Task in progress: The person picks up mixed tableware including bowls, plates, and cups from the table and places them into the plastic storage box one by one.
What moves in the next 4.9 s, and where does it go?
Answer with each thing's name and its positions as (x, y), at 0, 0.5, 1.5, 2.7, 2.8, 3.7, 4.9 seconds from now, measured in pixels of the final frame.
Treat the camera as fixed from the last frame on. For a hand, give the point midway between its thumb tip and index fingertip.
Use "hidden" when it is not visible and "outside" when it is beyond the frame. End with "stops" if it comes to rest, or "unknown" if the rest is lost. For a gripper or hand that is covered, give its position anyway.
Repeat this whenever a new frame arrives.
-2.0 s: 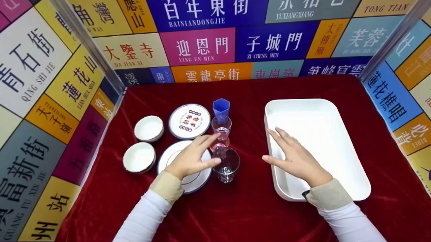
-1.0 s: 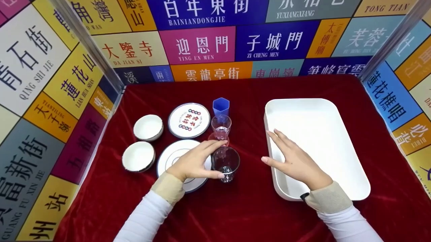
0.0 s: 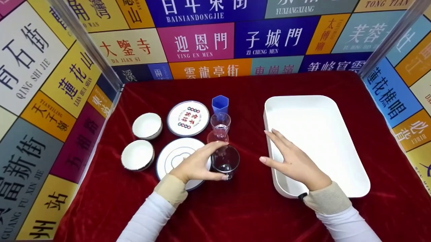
smoky gray tumbler: (225, 161) (226, 161) (229, 159) (243, 158) (243, 158) (250, 155) (256, 154)
left hand: (231, 157) (233, 158) (237, 156) (249, 153) (249, 153) (255, 152) (260, 150)

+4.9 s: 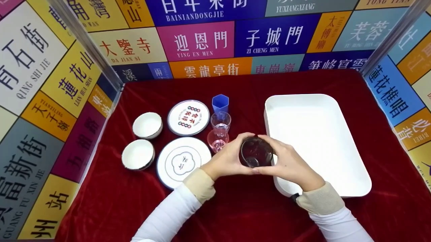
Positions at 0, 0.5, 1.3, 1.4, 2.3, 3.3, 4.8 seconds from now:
smoky gray tumbler: (256, 153) (256, 153) (261, 149) (262, 148) (272, 139) (288, 131) (296, 123)
left hand: (260, 150) (261, 149) (258, 149) (257, 148) (252, 148) (247, 146) (240, 145)
right hand: (258, 150) (258, 150) (264, 144) (265, 143) (276, 134) (292, 125) (302, 116)

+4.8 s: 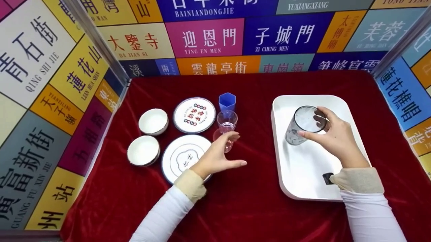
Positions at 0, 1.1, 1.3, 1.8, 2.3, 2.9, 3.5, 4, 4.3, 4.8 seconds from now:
smoky gray tumbler: (305, 125) (299, 122) (299, 122) (295, 122) stops
left hand: (246, 145) (236, 137) (235, 136) (233, 136) (231, 135) stops
right hand: (311, 117) (306, 113) (306, 112) (302, 112) (300, 112) (300, 112) (302, 112) (304, 113) (305, 113) (308, 113)

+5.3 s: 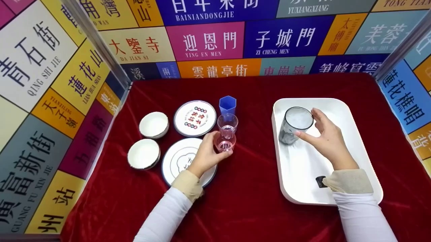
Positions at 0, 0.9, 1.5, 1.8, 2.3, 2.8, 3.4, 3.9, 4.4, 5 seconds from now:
pink translucent cup: (224, 142) (230, 141) (234, 143) (236, 143) (239, 144) (243, 144) (248, 142) (253, 142) (258, 140) (262, 140)
left hand: (230, 139) (237, 139) (241, 141) (242, 141) (246, 142) (249, 142) (254, 141) (259, 141) (264, 139) (268, 138)

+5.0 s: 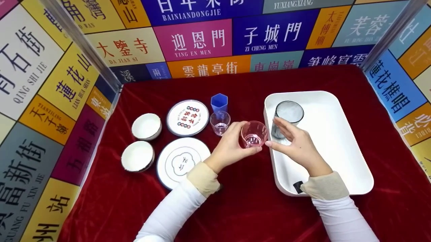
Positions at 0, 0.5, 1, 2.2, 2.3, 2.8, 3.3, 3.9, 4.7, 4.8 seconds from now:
pink translucent cup: (254, 135) (257, 135) (262, 135) (265, 135) (265, 135) (270, 131) (275, 127) (281, 122) (291, 112) (292, 111)
left hand: (260, 133) (263, 133) (267, 133) (269, 135) (268, 135) (266, 135) (260, 134) (257, 135) (266, 146) (267, 148)
right hand: (274, 127) (271, 128) (270, 130) (270, 130) (270, 130) (277, 124) (281, 120) (288, 114) (301, 103) (302, 103)

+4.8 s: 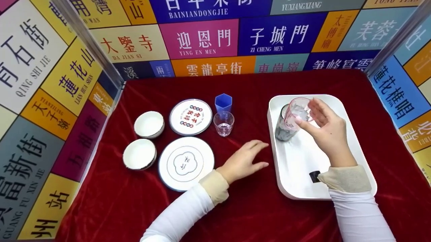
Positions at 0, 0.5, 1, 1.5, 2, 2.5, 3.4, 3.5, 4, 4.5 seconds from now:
pink translucent cup: (298, 114) (301, 111) (302, 109) (301, 109) (298, 112) (296, 114) (294, 117) (294, 117) (292, 120) (289, 125)
left hand: (271, 150) (279, 155) (283, 160) (283, 162) (281, 166) stops
right hand: (308, 106) (311, 103) (311, 100) (308, 100) (304, 104) (303, 106) (299, 110) stops

